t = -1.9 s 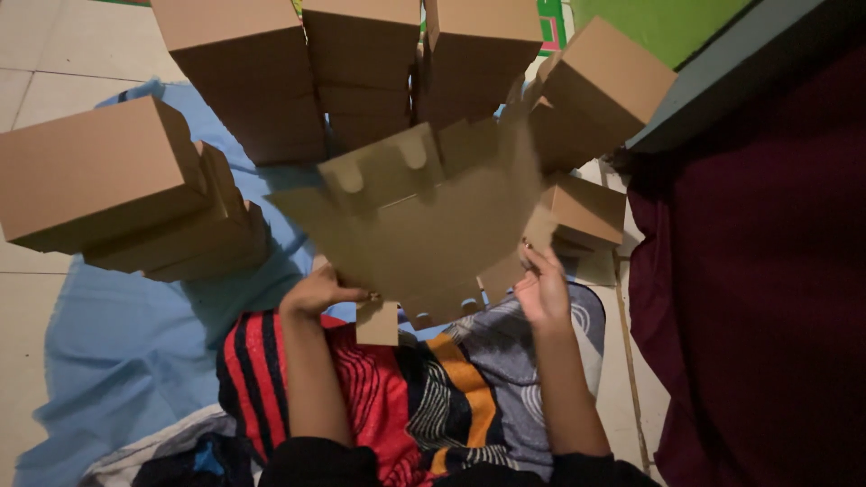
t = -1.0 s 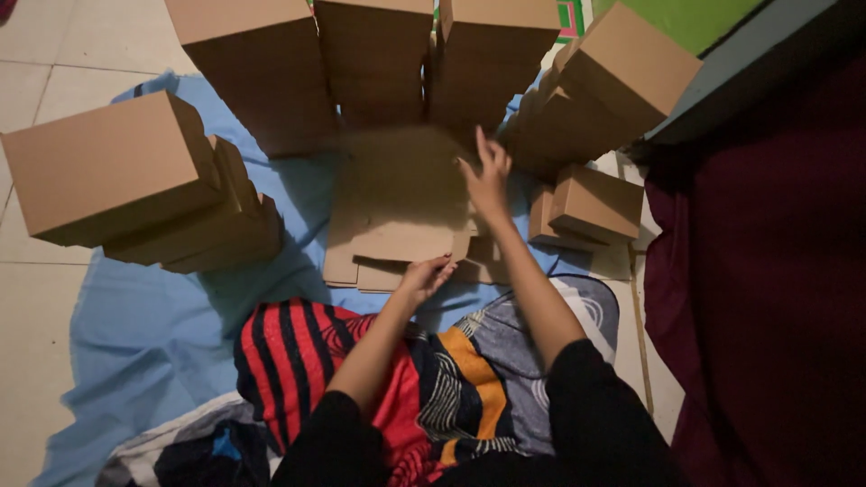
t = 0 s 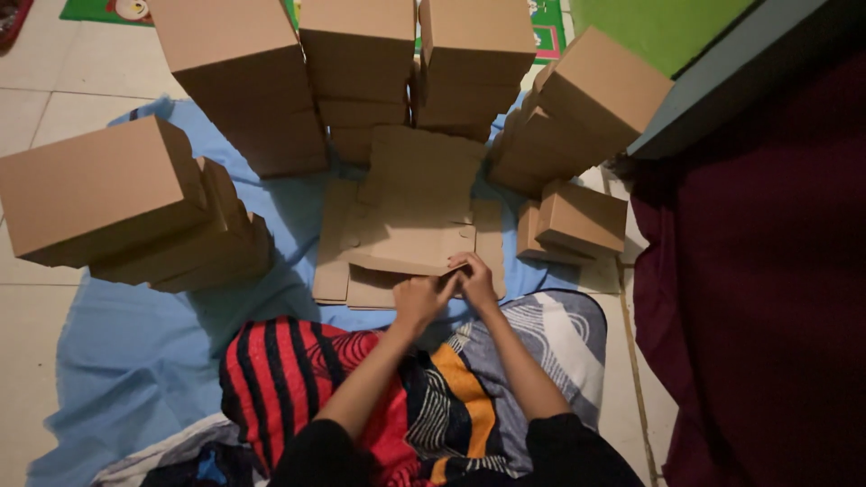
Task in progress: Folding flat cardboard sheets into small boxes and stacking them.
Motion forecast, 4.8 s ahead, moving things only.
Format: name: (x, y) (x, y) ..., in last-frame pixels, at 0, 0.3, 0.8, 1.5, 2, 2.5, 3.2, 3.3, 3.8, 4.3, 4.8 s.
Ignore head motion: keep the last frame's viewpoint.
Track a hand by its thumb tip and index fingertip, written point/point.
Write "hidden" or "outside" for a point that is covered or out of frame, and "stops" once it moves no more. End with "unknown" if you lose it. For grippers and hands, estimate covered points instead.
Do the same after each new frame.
left hand: (455, 278)/(432, 291) (445, 274)/(443, 262) (443, 268)/(436, 267) (435, 275)/(439, 267) (443, 282)/(449, 270) (439, 271)/(447, 269) (438, 267)/(446, 269) (437, 268)/(447, 269) (439, 267)/(445, 268) stops
right hand: (454, 273)/(450, 269) (459, 273)/(451, 263) (469, 263)/(471, 256) (458, 268)/(460, 264) stops

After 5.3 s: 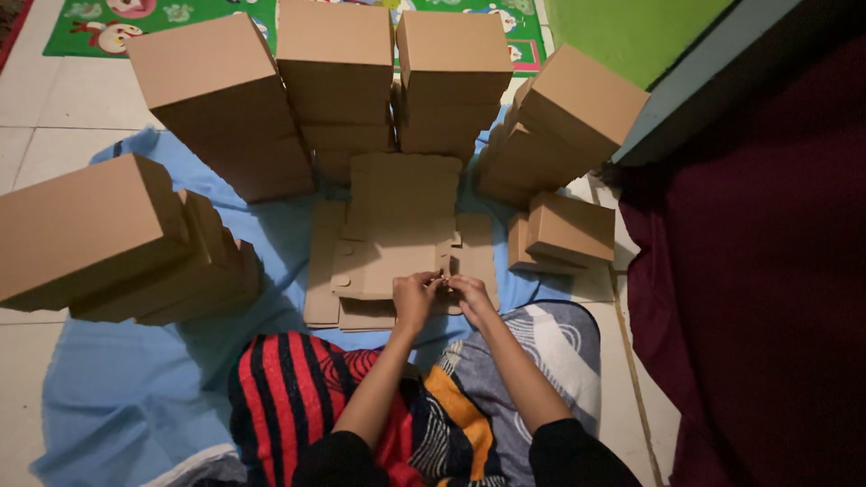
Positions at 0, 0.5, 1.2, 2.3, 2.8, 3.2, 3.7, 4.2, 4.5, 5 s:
brown cardboard box blank: (399, 233) (398, 230) (397, 232) (430, 225) stops
left hand: (439, 283)/(437, 277) (430, 284)/(436, 273) (424, 286)/(435, 267) (392, 289)/(385, 277) (390, 291)/(390, 279) (407, 285)/(403, 266) (407, 286)/(402, 267) (408, 285)/(405, 270) stops
right hand: (444, 281)/(447, 275) (449, 280)/(450, 274) (430, 284)/(440, 288) (414, 302)/(413, 291) (433, 277)/(433, 276) (426, 281)/(425, 275) (428, 280)/(420, 269) stops

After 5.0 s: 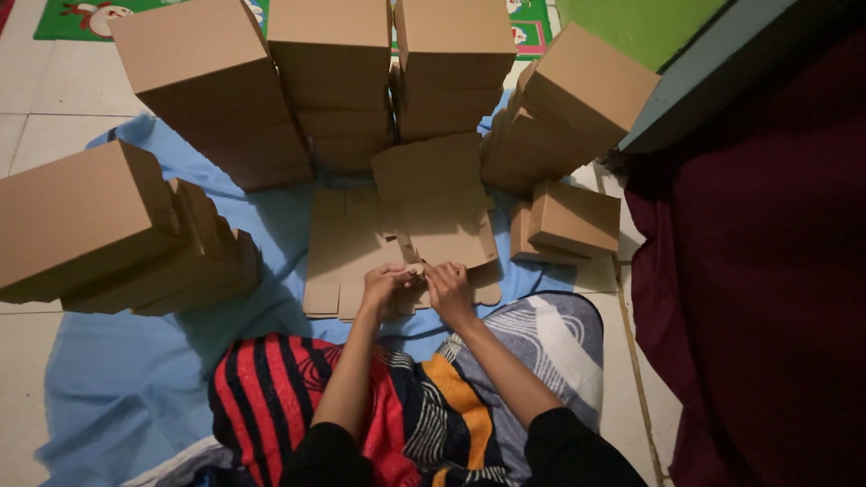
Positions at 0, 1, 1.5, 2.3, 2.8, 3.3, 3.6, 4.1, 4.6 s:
right hand: (426, 274)/(420, 263) (425, 276)/(421, 264) (425, 276)/(421, 263) (427, 279)/(419, 262) (428, 278)/(420, 261) (426, 275)/(425, 265) (429, 273)/(425, 266) (430, 275)/(431, 270) (429, 274)/(433, 279)

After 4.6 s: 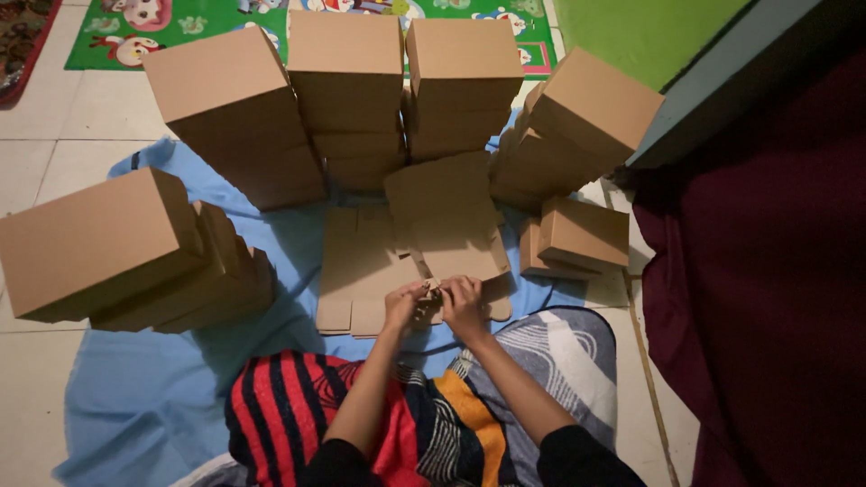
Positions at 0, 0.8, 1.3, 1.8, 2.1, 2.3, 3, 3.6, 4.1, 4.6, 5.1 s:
brown cardboard box blank: (445, 227) (445, 227) (445, 227) (446, 227) (444, 230) (441, 228) (431, 245) (427, 247) (397, 261) (395, 265) (431, 260)
left hand: (425, 289)/(423, 286) (428, 289)/(426, 284) (425, 285)/(424, 284) (429, 288)/(427, 284) (434, 287)/(427, 285) (434, 275)/(421, 275) (395, 295)/(385, 276) (437, 260)/(437, 244) (442, 254)/(433, 241) (436, 257)/(430, 240) (453, 275)/(453, 269)
right hand: (438, 286)/(441, 292) (433, 290)/(438, 295) (440, 288)/(440, 280) (435, 295)/(432, 285) (436, 293)/(435, 291) (433, 293)/(435, 294) (454, 267)/(475, 259) (444, 287)/(485, 269) (441, 301)/(456, 253) (436, 319)/(442, 262) (462, 281)/(477, 270)

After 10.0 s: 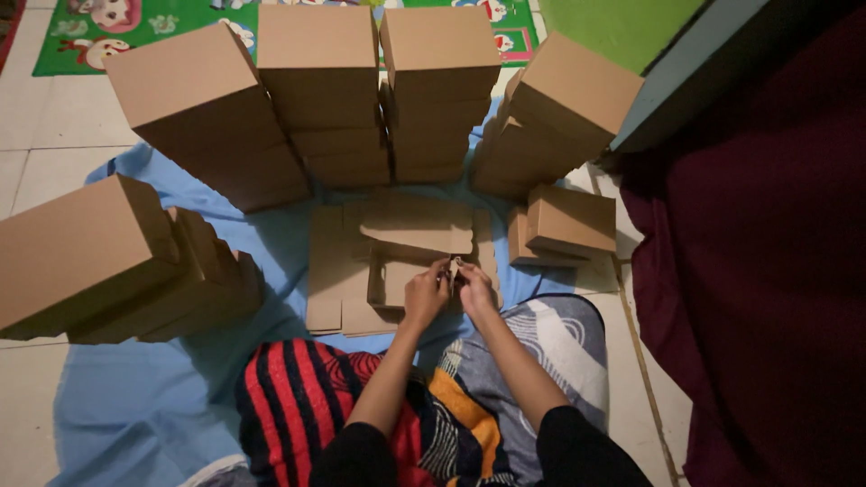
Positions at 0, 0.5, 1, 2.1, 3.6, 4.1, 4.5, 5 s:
brown cardboard box blank: (414, 253) (414, 256) (426, 254) (448, 257) (463, 252) (464, 253) (446, 256) (451, 262)
left hand: (442, 280)/(447, 262) (441, 280)/(447, 269) (396, 269)/(396, 257) (410, 275)/(412, 274) (422, 284)/(418, 280) (417, 289)/(417, 276) (410, 276)/(406, 276) (409, 279)/(411, 279)
right hand: (458, 264)/(462, 262) (451, 263)/(454, 265) (455, 271)/(463, 277) (472, 261)/(476, 258) (433, 236)/(433, 228) (440, 237)/(440, 226) (419, 275)/(422, 267) (427, 278)/(420, 272)

